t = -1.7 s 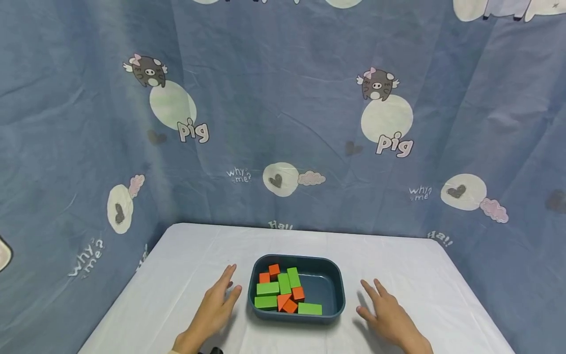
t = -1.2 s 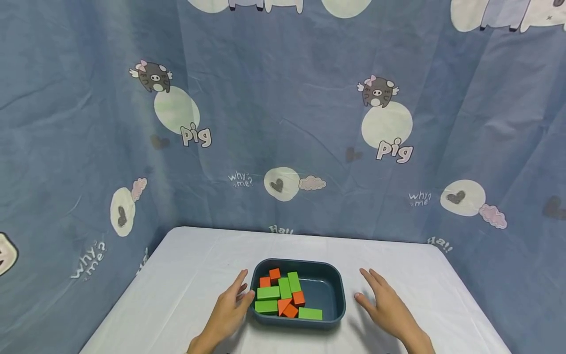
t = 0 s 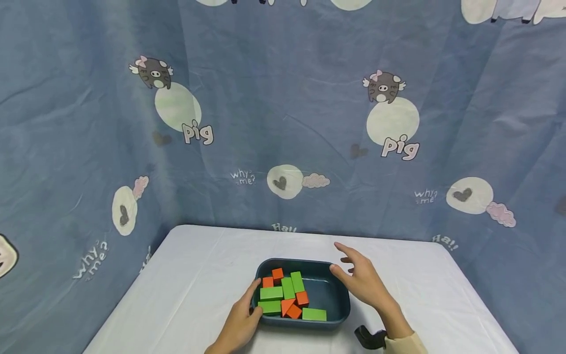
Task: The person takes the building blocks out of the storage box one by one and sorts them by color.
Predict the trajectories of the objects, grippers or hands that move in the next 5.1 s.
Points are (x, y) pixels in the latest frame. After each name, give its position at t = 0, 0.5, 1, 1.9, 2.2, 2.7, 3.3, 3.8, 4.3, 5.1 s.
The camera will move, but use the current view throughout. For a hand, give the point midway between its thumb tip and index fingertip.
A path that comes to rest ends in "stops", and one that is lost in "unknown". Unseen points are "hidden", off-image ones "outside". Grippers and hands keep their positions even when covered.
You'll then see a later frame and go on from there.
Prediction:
left hand: (253, 289) (249, 298) (246, 305) stops
right hand: (323, 253) (307, 251) (292, 253) (268, 275) (270, 281) (275, 290) (290, 301) (292, 304) (295, 302) (298, 301)

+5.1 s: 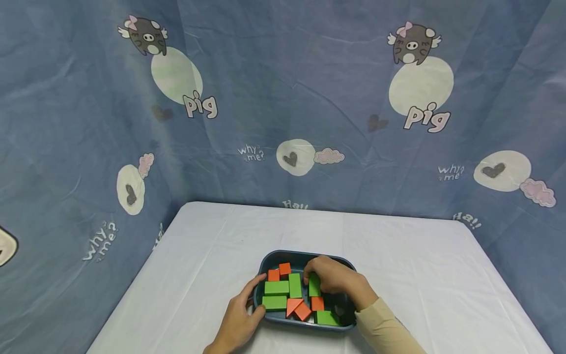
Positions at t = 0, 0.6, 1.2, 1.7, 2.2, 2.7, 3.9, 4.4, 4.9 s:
green rectangular block: (315, 285) (313, 283) (324, 277) (343, 265) (371, 264) (377, 264) (378, 272) stops
right hand: (309, 283) (307, 281) (316, 277) (331, 267) (358, 265) (363, 265) (365, 271) (365, 272) (369, 257)

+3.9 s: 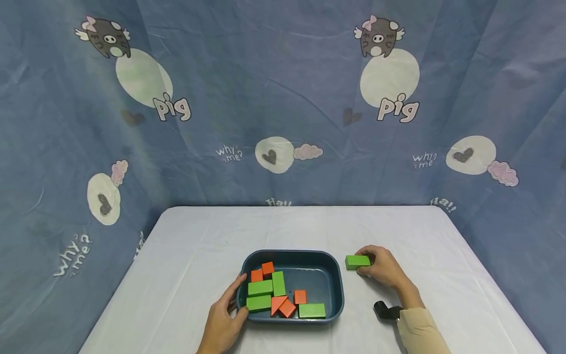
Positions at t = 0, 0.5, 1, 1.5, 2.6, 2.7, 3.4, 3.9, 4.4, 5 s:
right hand: (348, 262) (348, 263) (350, 248) (344, 235) (302, 225) (298, 226) (278, 237) (267, 253) (265, 267) (269, 279)

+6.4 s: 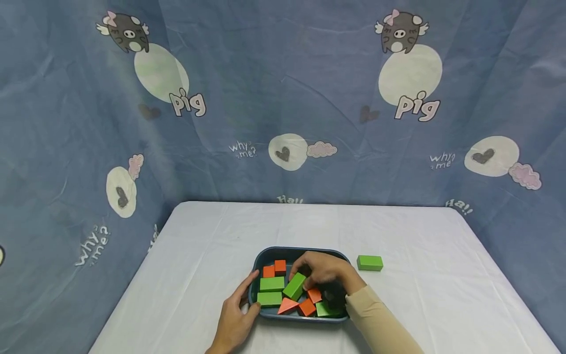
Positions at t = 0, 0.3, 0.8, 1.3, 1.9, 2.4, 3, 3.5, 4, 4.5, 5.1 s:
green rectangular block: (294, 286) (296, 282) (297, 276) (300, 262) (317, 250) (338, 245) (362, 248) (386, 250) (401, 254) (408, 258) (408, 264)
right hand: (290, 284) (291, 279) (291, 274) (294, 261) (310, 249) (331, 245) (355, 248) (377, 249) (391, 251) (397, 256) (399, 262)

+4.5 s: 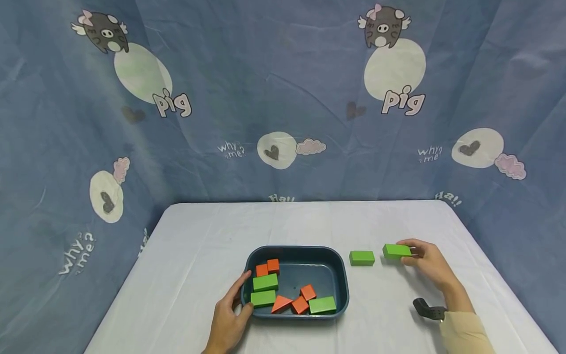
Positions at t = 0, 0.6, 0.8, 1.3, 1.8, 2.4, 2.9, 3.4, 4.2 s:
right hand: (388, 251) (390, 257) (389, 257) (389, 256) (394, 248) (377, 228) (350, 220) (326, 218) (291, 230)

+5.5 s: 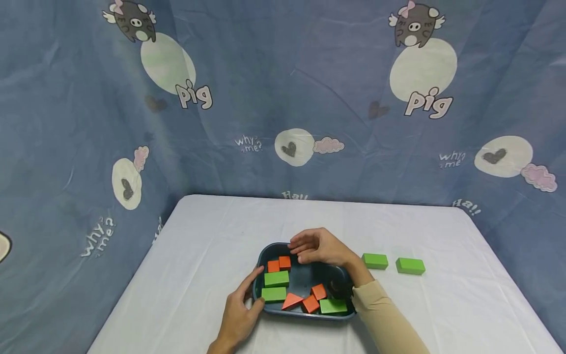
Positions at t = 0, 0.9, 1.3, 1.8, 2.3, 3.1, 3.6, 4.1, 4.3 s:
orange-red cube block: (285, 263) (285, 263) (286, 266) (291, 273) (295, 277) (294, 269) (305, 260) (324, 256) (333, 258)
right hand: (286, 251) (282, 263) (283, 269) (285, 275) (287, 279) (285, 271) (296, 261) (313, 257) (323, 259)

